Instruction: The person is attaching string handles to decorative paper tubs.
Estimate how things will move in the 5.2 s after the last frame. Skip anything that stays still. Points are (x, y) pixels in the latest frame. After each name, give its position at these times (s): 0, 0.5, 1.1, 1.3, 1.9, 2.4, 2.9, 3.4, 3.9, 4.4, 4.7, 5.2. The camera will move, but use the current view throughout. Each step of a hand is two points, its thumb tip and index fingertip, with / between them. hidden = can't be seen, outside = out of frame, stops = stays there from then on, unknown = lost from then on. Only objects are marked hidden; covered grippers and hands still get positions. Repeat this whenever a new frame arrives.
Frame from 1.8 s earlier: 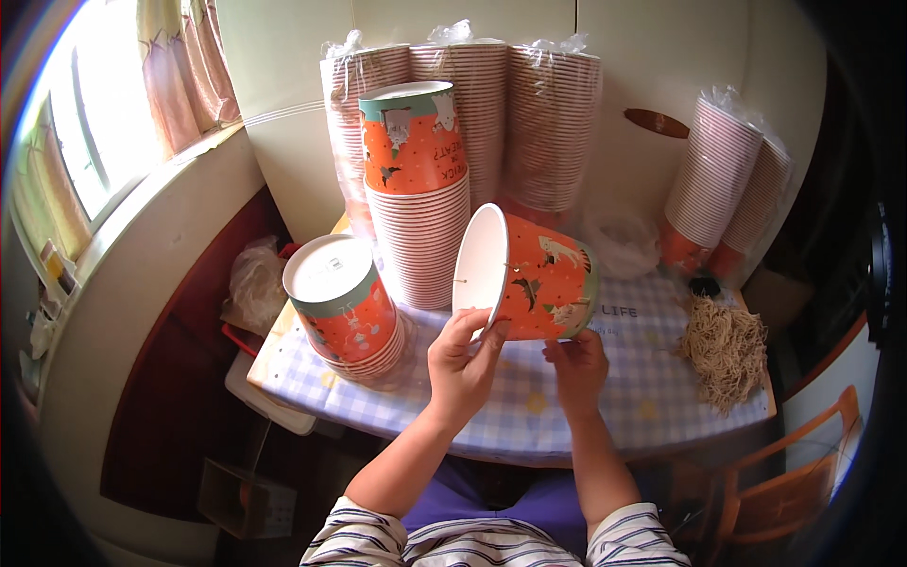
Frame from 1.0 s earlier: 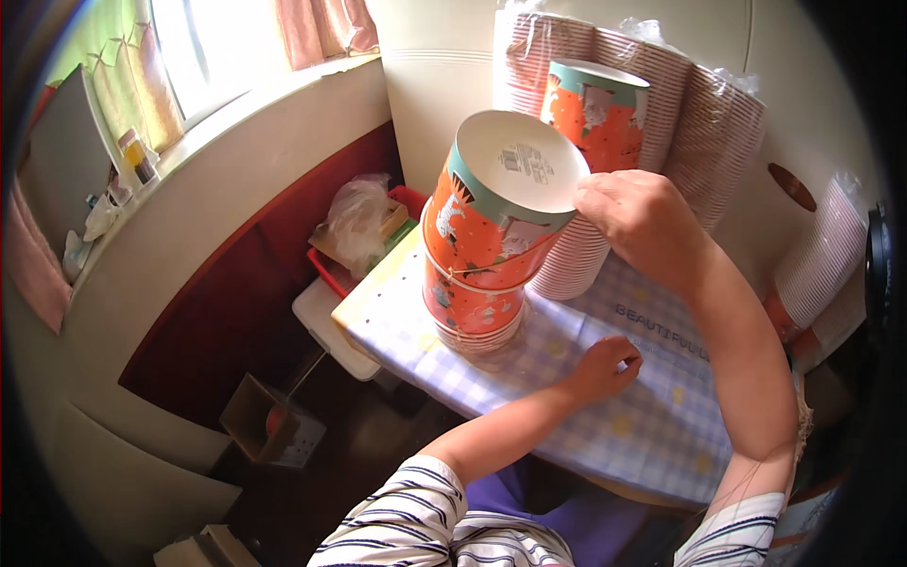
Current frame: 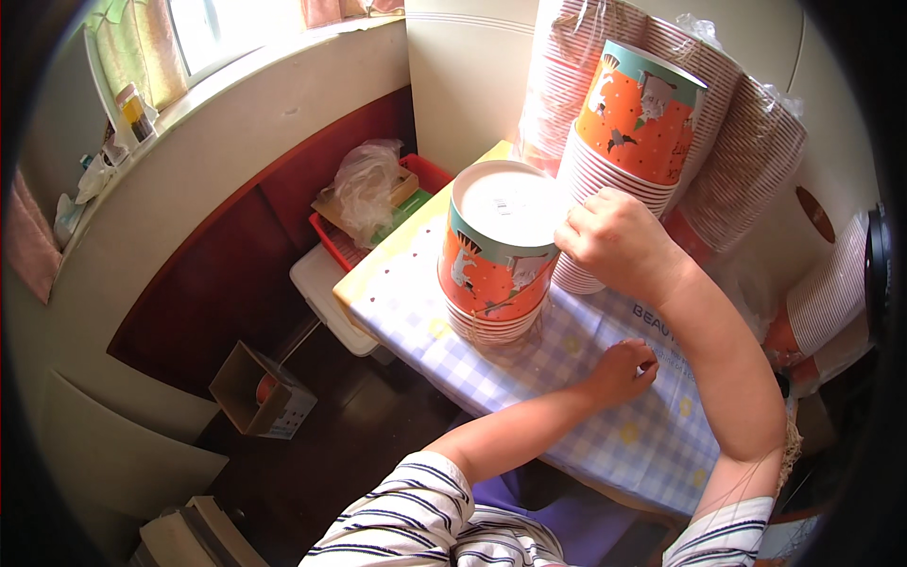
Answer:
orange decorated paper tub: (641, 115) (641, 115) (641, 115) (641, 115) (647, 107) (680, 58) (802, 171) (754, 321) (787, 361) (698, 365) (686, 376) (712, 401)
orange decorated paper tub: hidden hidden hidden hidden hidden (638, 152) (688, 142) (698, 279) (670, 296) (684, 285) stops
left hand: (652, 368)/(647, 368) (650, 368)/(648, 365) (647, 369)/(644, 368) (648, 371)/(645, 369) (645, 371)/(640, 369) (643, 371)/(639, 369) (647, 356)/(638, 309) (668, 303)/(663, 291) (625, 297)/(628, 304) (652, 311)/(649, 300) (665, 331)/(664, 325) (682, 378)/(690, 346)
right hand: (578, 239)/(577, 237) (575, 243)/(575, 240) (673, 196)/(682, 163) (708, 118)/(729, 90) (657, 78)/(675, 65) (696, 23)/(708, 19) (847, 207)/(846, 209) (775, 363)/(778, 364) (796, 410)/(795, 409) (715, 412)/(707, 398) (699, 413)/(685, 413) (743, 368)/(757, 342)

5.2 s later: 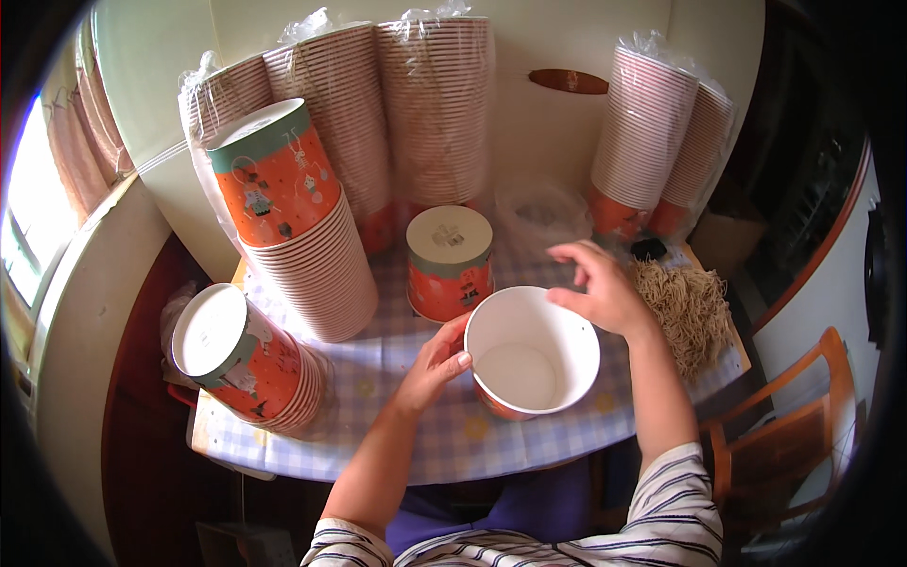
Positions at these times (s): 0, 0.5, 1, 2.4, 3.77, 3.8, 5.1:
orange decorated paper tub: (530, 353) (504, 359) (520, 357) (520, 374) stops
piece of tan string: hidden hidden hidden (626, 237) (515, 289) (515, 290) (510, 302)
left hand: (471, 358)/(479, 313) (448, 331)/(454, 317) (467, 333)/(468, 315) (448, 321)/(454, 319) (509, 284)/(513, 301) (512, 287)/(514, 304) (505, 310)/(502, 305)
right hand: (553, 293)/(555, 257) (553, 318)/(549, 315) (555, 310)/(554, 306) (630, 238)/(630, 239) (523, 296)/(525, 286) (522, 296)/(523, 286) (522, 306)/(524, 297)

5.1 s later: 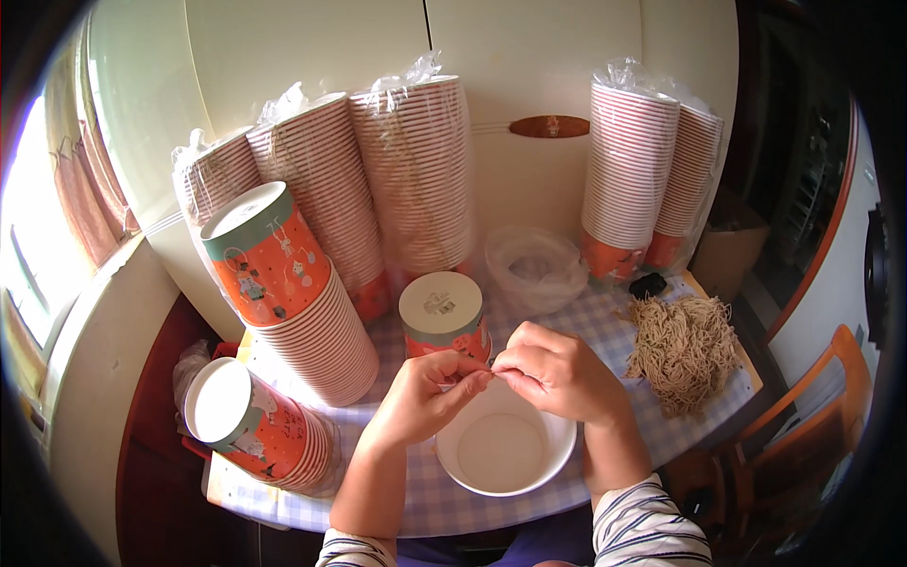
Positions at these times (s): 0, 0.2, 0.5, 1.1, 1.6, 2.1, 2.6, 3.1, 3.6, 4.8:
piece of tan string: (492, 371) (490, 373) (487, 373) (496, 388) (495, 390) (495, 391) (499, 397) (498, 401) stops
left hand: (488, 380)/(486, 374) (482, 380)/(483, 370) (482, 384)/(480, 370) (486, 396)/(487, 385) (481, 397)/(484, 385) (480, 402)/(483, 390) (486, 407)/(489, 396) (483, 410)/(484, 400) stops
right hand: (504, 374)/(503, 368) (499, 378)/(502, 368) (498, 381)/(502, 368) (502, 394)/(504, 381) (502, 391)/(508, 382) (500, 394)/(507, 384) (504, 398)/(504, 386) (504, 404)/(510, 395) stops

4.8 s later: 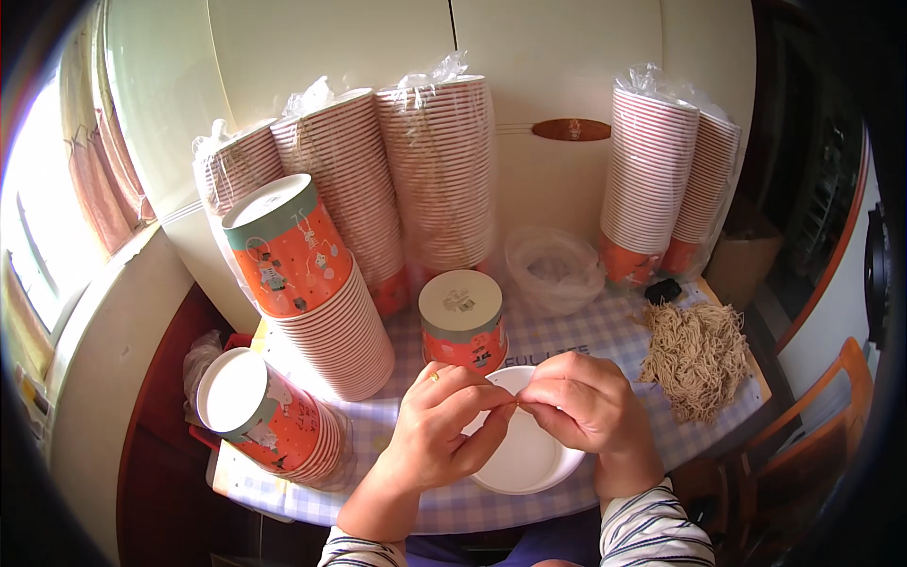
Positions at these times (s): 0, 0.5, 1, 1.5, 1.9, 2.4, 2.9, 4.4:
piece of tan string: (517, 401) (517, 404) (520, 408) (520, 407) (522, 409) (552, 392) (557, 396) (534, 401)
left hand: (502, 409)/(506, 398) (503, 410)/(508, 401) (502, 415)/(512, 404) (502, 416)/(513, 406) (504, 418)/(514, 407) (534, 412)/(535, 395) (542, 412)/(536, 404) (525, 410)/(528, 400)

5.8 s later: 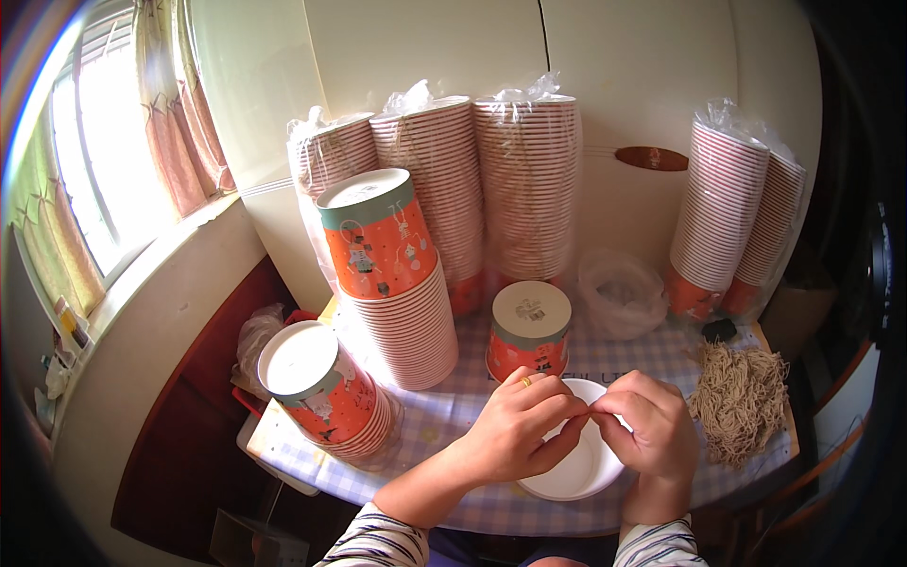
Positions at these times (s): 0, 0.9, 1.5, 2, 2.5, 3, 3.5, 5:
piece of tan string: (590, 411) (585, 409) (582, 411) (581, 413) (607, 405) (628, 411) (626, 413) (633, 419)
left hand: (580, 420)/(584, 410) (572, 416)/(578, 408) (567, 416)/(575, 406) (567, 420)/(573, 413) (511, 298)/(527, 274) (509, 290)/(530, 277) (507, 282)/(528, 269) (498, 212)/(533, 192)
right hand: (600, 415)/(602, 406) (592, 415)/(597, 402) (589, 418)/(596, 406) (590, 421)/(595, 410) (616, 410)/(624, 404) (635, 417)/(646, 408) (634, 415)/(643, 408) (638, 422)/(648, 414)

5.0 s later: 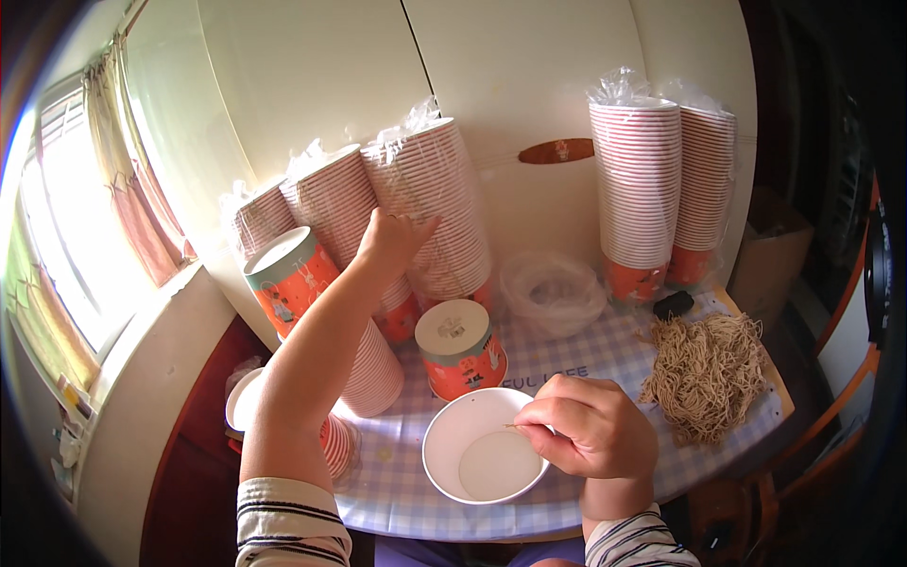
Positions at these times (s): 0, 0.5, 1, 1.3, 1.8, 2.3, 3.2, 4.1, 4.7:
piece of tan string: (513, 425) (514, 424) (515, 424) (516, 423) (517, 423) (500, 425) (462, 439) (481, 421) (491, 411)
left hand: (406, 243)/(437, 216) (396, 218)/(430, 187) (383, 188)/(419, 158) (380, 177)/(417, 145) (386, 169)/(412, 128) (435, 328)/(425, 344) (452, 403)/(446, 411) (456, 408)/(450, 410) (454, 400)/(458, 397)

